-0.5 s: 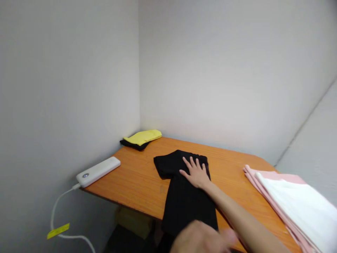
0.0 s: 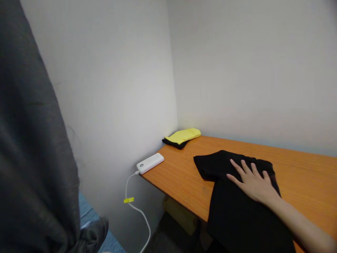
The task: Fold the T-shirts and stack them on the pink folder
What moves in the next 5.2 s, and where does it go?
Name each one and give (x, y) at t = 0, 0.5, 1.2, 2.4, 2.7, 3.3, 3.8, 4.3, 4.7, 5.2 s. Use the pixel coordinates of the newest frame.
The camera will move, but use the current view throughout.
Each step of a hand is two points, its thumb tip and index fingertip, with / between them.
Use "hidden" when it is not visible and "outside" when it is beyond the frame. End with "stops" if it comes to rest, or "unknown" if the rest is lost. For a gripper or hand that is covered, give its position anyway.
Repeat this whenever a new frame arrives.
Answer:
black T-shirt: (245, 200) (236, 193) (238, 201) (239, 199) (238, 200) (241, 195) (249, 204) (235, 199) (241, 204) (252, 219)
right hand: (230, 177)/(233, 162) (228, 174)/(233, 160) (216, 168)/(223, 155) (219, 171)/(228, 157) (214, 176)/(226, 161) (213, 190)/(225, 178) (233, 252)/(218, 222) (229, 180)/(231, 165) (234, 184)/(231, 166) outside/(280, 241)

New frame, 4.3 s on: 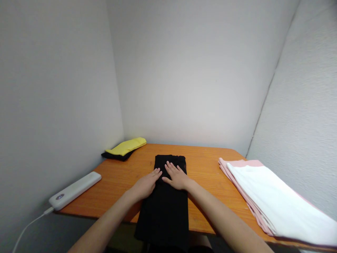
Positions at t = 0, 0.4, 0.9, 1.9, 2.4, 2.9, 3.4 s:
black T-shirt: (166, 193) (169, 195) (172, 202) (175, 188) (174, 186) (176, 192) (179, 204)
left hand: (153, 184)/(162, 174) (158, 187)/(164, 176) (143, 232)/(162, 203) (163, 181)/(158, 186) (173, 187)/(172, 174) (172, 197)/(173, 183) (170, 186)/(158, 182)
right hand: (162, 178)/(165, 166) (165, 180)/(164, 167) outside/(184, 209) (189, 186)/(193, 194) (174, 191)/(179, 176) (179, 204)/(182, 184) (200, 210)/(209, 207)

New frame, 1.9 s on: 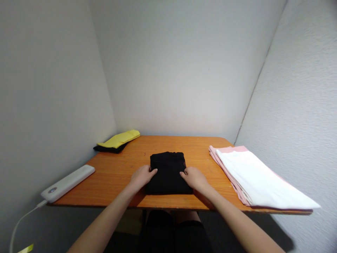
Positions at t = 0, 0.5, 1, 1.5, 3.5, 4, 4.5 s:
black T-shirt: (168, 174) (167, 172) (169, 177) (172, 187) hidden hidden (250, 174)
yellow T-shirt: (120, 139) (120, 139) (120, 139) (120, 139) (122, 137) (122, 138) (148, 152)
left hand: (157, 169)/(152, 173) (166, 173)/(166, 162) (166, 181)/(166, 170) (164, 172)/(152, 170) (124, 143)/(120, 141) (121, 140)/(118, 140) (149, 140)/(148, 143)
right hand: (181, 172)/(185, 178) (167, 177)/(172, 163) (171, 187)/(175, 170) (190, 190)/(198, 188) unknown

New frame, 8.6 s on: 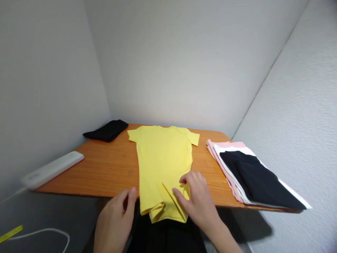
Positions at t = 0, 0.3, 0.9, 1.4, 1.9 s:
left hand: (134, 191)/(133, 202) (146, 197)/(138, 209) (105, 205)/(97, 204) (132, 172)/(134, 165) (151, 168)/(145, 156)
right hand: (177, 188)/(182, 185) (176, 189)/(173, 186) (219, 205)/(222, 201) (199, 176)/(199, 167) (175, 176)/(181, 162)

